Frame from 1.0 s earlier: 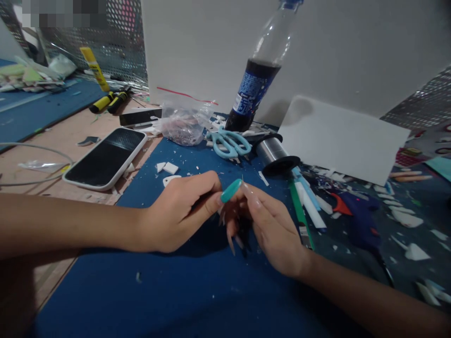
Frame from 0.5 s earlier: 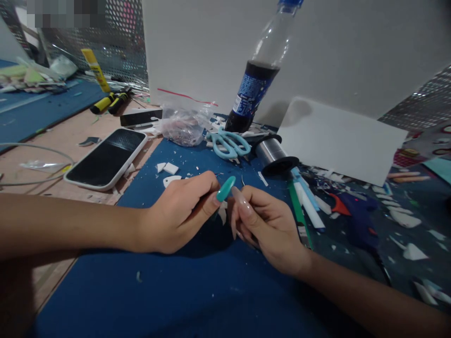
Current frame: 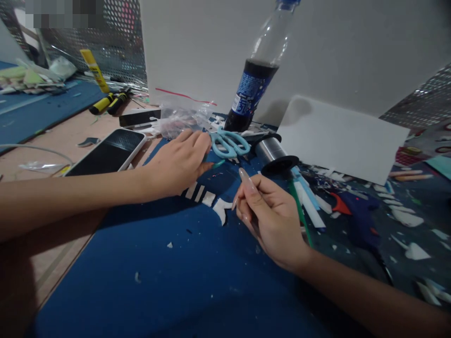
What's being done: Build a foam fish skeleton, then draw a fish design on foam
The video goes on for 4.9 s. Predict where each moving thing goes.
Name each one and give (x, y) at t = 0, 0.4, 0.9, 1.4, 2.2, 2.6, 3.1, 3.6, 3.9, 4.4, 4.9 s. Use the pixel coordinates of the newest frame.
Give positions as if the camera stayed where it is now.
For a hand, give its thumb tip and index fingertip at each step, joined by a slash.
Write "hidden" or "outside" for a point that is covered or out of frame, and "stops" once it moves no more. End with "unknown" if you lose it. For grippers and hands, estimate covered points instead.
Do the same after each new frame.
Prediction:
thin clear line strand: (238, 173) hidden hidden hidden hidden hidden (226, 174) (227, 174) (227, 174) (227, 174) (237, 196)
left hand: (213, 159)/(204, 156) (215, 179)/(206, 171) (204, 177)/(206, 181) (205, 177)/(203, 181) (204, 176)/(205, 180) (212, 175)/(204, 176) (211, 159)/(208, 160) (206, 172)/(203, 174) (204, 175)/(203, 178) (218, 158)/(208, 170) (220, 182)/(215, 204)
right hand: (243, 177)/(241, 199) (240, 179)/(239, 203) (241, 180)/(239, 204) (240, 179)/(239, 203) (241, 180)/(239, 204) (242, 179)/(240, 203) (242, 179)/(241, 204) (240, 181)/(240, 205) (241, 181)/(240, 206) (246, 180)/(243, 205) (248, 201)/(243, 221)

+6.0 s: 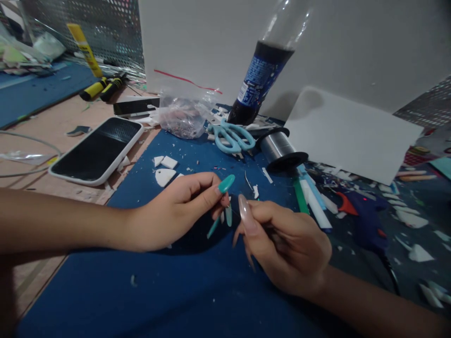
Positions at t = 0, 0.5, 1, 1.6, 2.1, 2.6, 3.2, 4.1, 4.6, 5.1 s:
thin clear line strand: (235, 197) (236, 196) (234, 188) (236, 195) (235, 194) (235, 195) (235, 195) (234, 195) (236, 192) hidden
left hand: (229, 184)/(220, 209) (228, 182)/(226, 204) (224, 177)/(223, 202) (226, 178)/(221, 200) (224, 176)/(219, 202) (224, 175)/(218, 202) (225, 176)/(218, 201) (225, 179)/(222, 199) (229, 184)/(218, 203) (229, 180)/(218, 203)
right hand: (240, 213)/(242, 246) (242, 203)/(244, 230) (242, 194)/(242, 219) (250, 203)/(244, 226) (247, 199)/(244, 224) (249, 201)/(245, 226) (247, 200)/(243, 225) (244, 195)/(243, 223) (240, 195)/(241, 222) (278, 186)/(234, 222)

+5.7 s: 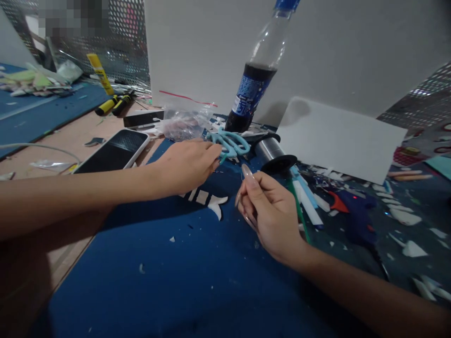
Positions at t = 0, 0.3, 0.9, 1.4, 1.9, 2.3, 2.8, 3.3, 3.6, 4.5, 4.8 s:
thin clear line strand: hidden hidden hidden (237, 194) (230, 197) (229, 199) (228, 196) (225, 192) (226, 191) hidden hidden
left hand: (216, 159)/(209, 161) (218, 172)/(213, 166) (215, 169)/(209, 174) (225, 180)/(216, 202) (227, 183)/(214, 206) (228, 184)/(214, 207) (228, 183)/(216, 204) (230, 177)/(214, 207) (221, 171)/(212, 203) (228, 164)/(216, 175) (218, 173)/(211, 167)
right hand: (246, 172)/(243, 195) (245, 173)/(243, 198) (244, 175)/(244, 199) (248, 191)/(243, 213) (236, 195)/(236, 221) (236, 198)/(237, 225) (232, 198)/(234, 223) (231, 195)/(232, 220) (233, 193)/(235, 219) (246, 179)/(242, 204) (245, 177)/(241, 203)

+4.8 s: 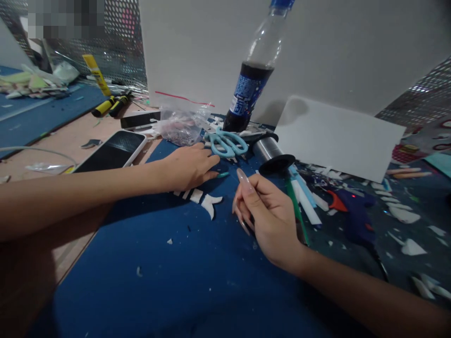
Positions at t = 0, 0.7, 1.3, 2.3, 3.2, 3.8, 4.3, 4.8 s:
thin clear line strand: hidden hidden (232, 192) (226, 198) (226, 199) (224, 191) (229, 187) (235, 181)
left hand: (216, 174)/(209, 167) (212, 168)/(205, 174) (226, 182)/(215, 202) (224, 186)/(212, 205) (225, 186)/(212, 204) (221, 182)/(213, 198) (223, 183)/(214, 199) (227, 185)/(210, 203)
right hand: (242, 178)/(238, 204) (242, 177)/(241, 203) (241, 196)/(239, 220) (229, 208)/(233, 233) (231, 207)/(237, 234) (225, 189)/(230, 214) (230, 184)/(233, 207) (239, 182)/(238, 199)

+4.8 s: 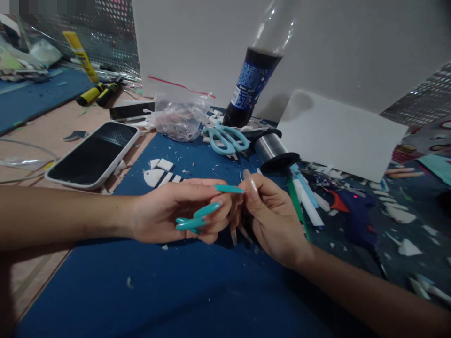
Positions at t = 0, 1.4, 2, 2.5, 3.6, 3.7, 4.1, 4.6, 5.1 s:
thin clear line strand: (240, 183) (238, 197) (240, 187) (239, 196) (234, 199) stops
left hand: (232, 187)/(212, 209) (227, 195)/(210, 211) (230, 186)/(221, 215) (225, 208)/(227, 209) (222, 202)/(222, 207) stops
right hand: (245, 183)/(242, 203) (252, 194)/(245, 216) (249, 193)/(246, 220) (254, 186)/(251, 216) (241, 194)/(251, 230) (240, 194)/(250, 230) (240, 194)/(250, 230) (241, 194)/(250, 230) (230, 195)/(247, 226)

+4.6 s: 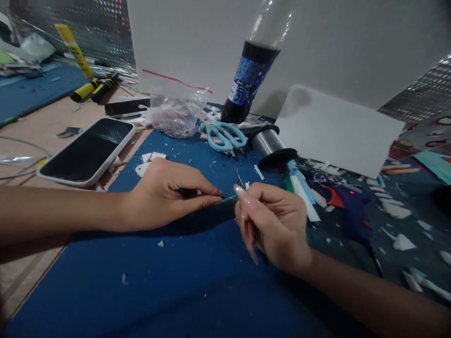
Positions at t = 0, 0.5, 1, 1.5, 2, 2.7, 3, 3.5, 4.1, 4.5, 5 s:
left hand: (220, 200)/(220, 205) (220, 198)/(219, 204) (212, 185)/(202, 192) (221, 177)/(203, 182) (218, 184)/(203, 185) (211, 162)/(204, 156) (206, 162)/(210, 169) (218, 158)/(210, 168) (221, 184)/(205, 200) (222, 186)/(210, 201) (222, 188)/(208, 202)
right hand: (237, 189)/(246, 225) (226, 190)/(243, 221) (221, 182)/(227, 212) (246, 170)/(226, 201) (233, 184)/(234, 204) (247, 168)/(247, 192) (248, 168)/(250, 192) (250, 168)/(250, 192) (237, 195)/(235, 217) (233, 200)/(235, 220) (235, 196)/(234, 222)

